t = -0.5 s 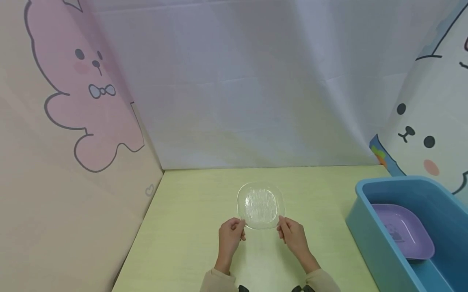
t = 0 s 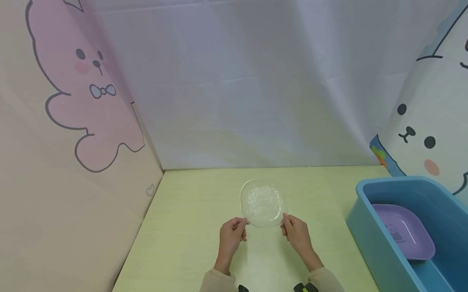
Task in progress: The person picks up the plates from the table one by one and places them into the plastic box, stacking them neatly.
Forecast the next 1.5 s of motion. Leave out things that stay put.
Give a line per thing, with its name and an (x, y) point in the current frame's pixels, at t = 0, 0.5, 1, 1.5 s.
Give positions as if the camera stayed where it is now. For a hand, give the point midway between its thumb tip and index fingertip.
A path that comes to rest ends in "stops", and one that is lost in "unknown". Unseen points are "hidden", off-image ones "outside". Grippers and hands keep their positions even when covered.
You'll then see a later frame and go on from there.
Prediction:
clear plastic plate: (264, 203) (275, 191) (289, 174) hidden
left hand: (247, 222) (241, 225) (239, 227) unknown
right hand: (282, 221) (294, 209) (308, 193) unknown

